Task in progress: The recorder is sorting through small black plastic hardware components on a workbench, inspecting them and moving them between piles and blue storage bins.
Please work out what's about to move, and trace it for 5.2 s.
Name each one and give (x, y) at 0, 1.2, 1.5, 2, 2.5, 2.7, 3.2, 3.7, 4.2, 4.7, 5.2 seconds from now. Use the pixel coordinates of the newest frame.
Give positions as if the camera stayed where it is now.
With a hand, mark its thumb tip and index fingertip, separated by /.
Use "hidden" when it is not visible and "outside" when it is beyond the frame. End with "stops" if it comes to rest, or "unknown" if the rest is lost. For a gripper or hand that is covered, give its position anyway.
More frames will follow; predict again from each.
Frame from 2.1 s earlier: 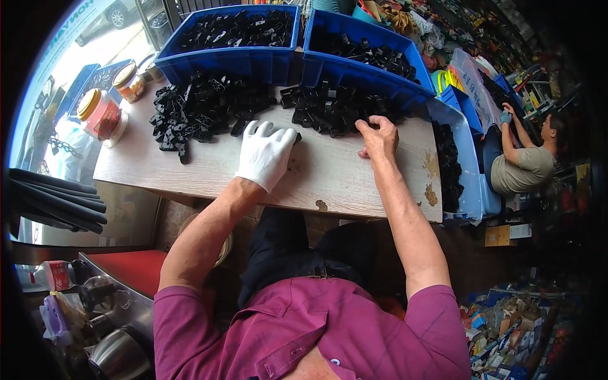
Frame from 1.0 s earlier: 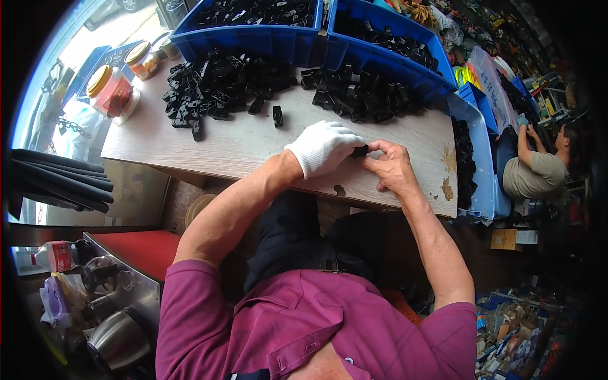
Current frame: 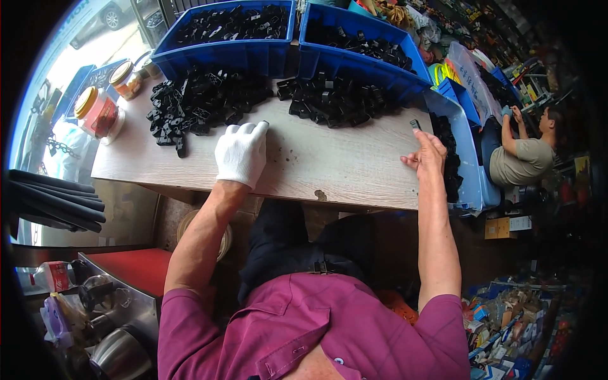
black plastic clip piece: (265, 124) (301, 137) (332, 144) hidden hidden hidden hidden hidden hidden hidden hidden
black plastic clip housing: hidden (358, 132) (348, 146) (355, 151) (347, 151) (343, 146) (399, 130) hidden hidden hidden hidden
black plastic clip piece: hidden hidden hidden hidden hidden hidden (268, 123) (282, 123) (292, 125) (296, 136) (338, 152)
black plastic clip housing: hidden hidden hidden hidden hidden (359, 121) (359, 121) (359, 121) (360, 120) (361, 139) (345, 152)
left hand: (260, 137)/(264, 127) (296, 144)/(299, 130) (321, 148)/(328, 137) (335, 155)/(349, 145) (322, 152)/(332, 140) (246, 124)/(254, 115) (265, 138)/(276, 127) (271, 139)/(287, 129) (284, 128)/(280, 126) (293, 142)/(296, 132) (328, 152)/(337, 142)
right hand: (412, 130)/(416, 132) (356, 137)/(363, 132) (347, 153)/(350, 147) (351, 158)/(346, 148) (346, 157)/(347, 150) (343, 153)/(349, 148) (403, 134)/(404, 137) (371, 129)/(379, 133) (356, 124)/(365, 124) (365, 146)/(369, 146) (346, 163)/(347, 158)

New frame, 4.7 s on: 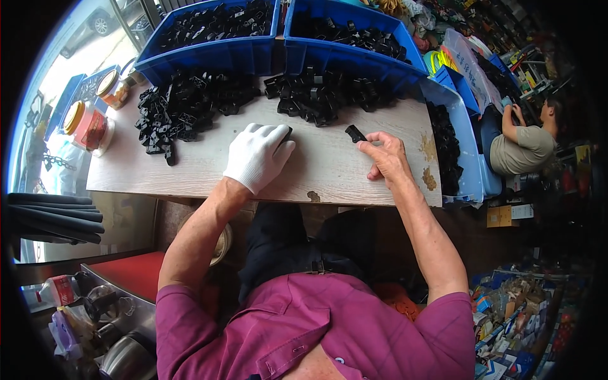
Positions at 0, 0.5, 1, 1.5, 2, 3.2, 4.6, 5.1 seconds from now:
black plastic clip piece: (286, 135) (331, 150) hidden hidden hidden hidden hidden hidden
black plastic clip housing: (355, 134) (339, 149) (345, 152) (350, 140) (428, 116) hidden hidden hidden
black plastic clip piece: hidden hidden hidden hidden (244, 128) (263, 121) (267, 118) (272, 125)
black plastic clip housing: hidden hidden hidden hidden hidden (386, 121) (350, 132) (347, 130)
left hand: (283, 141)/(286, 131) (320, 150)/(330, 139) (326, 165)/(337, 149) (243, 114)/(235, 113) (247, 139)/(247, 138) (251, 125)/(252, 113) (257, 118)/(256, 118) (261, 133)/(266, 121)
right hand: (359, 142)/(364, 141) (340, 160)/(341, 155) (343, 161)/(340, 151) (350, 148)/(354, 145) (420, 116)/(426, 119) (392, 116)/(393, 123) (349, 140)/(355, 144) (350, 139)/(353, 123)

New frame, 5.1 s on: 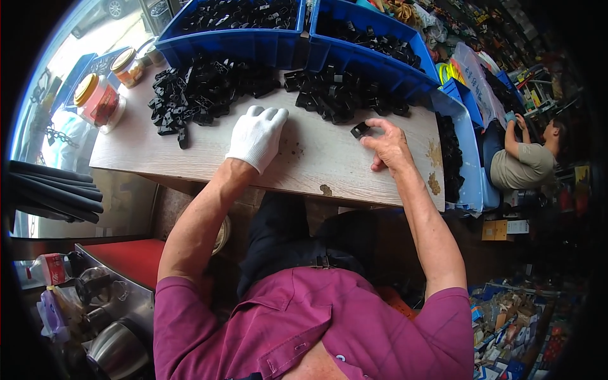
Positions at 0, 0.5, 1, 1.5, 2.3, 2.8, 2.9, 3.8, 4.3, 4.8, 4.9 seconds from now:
black plastic clip piece: (289, 118) (294, 126) (343, 142) hidden hidden hidden hidden hidden hidden hidden hidden
black plastic clip housing: (360, 130) (359, 129) (351, 141) (356, 145) (359, 139) (419, 122) (437, 124) hidden hidden hidden hidden
black plastic clip piece: (183, 139) (183, 139) (183, 139) (183, 139) (217, 133) (240, 131) (258, 127) (264, 135) (267, 140) (262, 129) (267, 134)
black plastic clip housing: hidden hidden hidden hidden hidden hidden hidden (399, 114) (388, 127) (363, 142) (356, 143)
left hand: (277, 125)/(284, 113) (288, 132)/(293, 119) (333, 141)/(344, 132) (335, 152)/(351, 138) (200, 124)/(196, 114) (237, 123)/(240, 108) (254, 123)/(257, 110) (265, 139)/(264, 133) (256, 146)/(266, 131) (259, 133)/(259, 124) (257, 140)/(263, 128)
right hand: (363, 139)/(366, 124) (359, 134)/(366, 120) (348, 151)/(346, 142) (352, 153)/(346, 142) (359, 146)/(363, 142) (419, 128)/(422, 130) (431, 126)/(435, 127) (388, 115)/(397, 111) (387, 131)/(393, 133) (362, 150)/(369, 147) (357, 153)/(363, 147)

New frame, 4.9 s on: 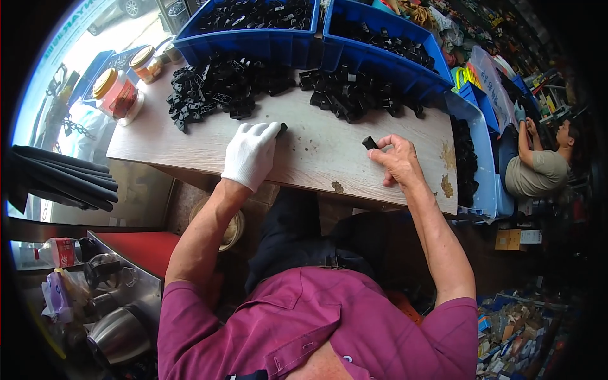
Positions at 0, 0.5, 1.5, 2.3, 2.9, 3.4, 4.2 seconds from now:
black plastic clip piece: (281, 130) (357, 152) hidden hidden hidden hidden hidden
black plastic clip housing: (370, 143) (367, 152) (368, 154) (384, 138) hidden hidden hidden
black plastic clip piece: hidden hidden hidden (250, 119) (309, 134) (319, 140) (336, 145)
black plastic clip housing: hidden hidden hidden hidden (415, 109) (415, 116) (408, 123)
left hand: (273, 136)/(279, 125) (347, 152)/(360, 145) (350, 161)/(362, 150) (251, 127)/(244, 114) (304, 137)/(304, 131) (312, 146)/(323, 130) (323, 146)/(331, 140)
right hand: (370, 152)/(377, 147) (358, 158)/(360, 148) (361, 161)/(360, 151) (383, 143)/(389, 141) (415, 114)/(423, 117) (420, 118)/(421, 123) (411, 129)/(415, 128)

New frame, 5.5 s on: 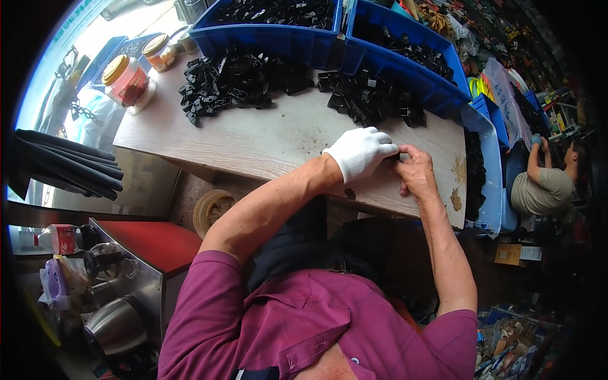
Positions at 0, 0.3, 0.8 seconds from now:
left hand: (380, 156)/(394, 149) (380, 159)/(394, 153) (358, 147)/(363, 135)

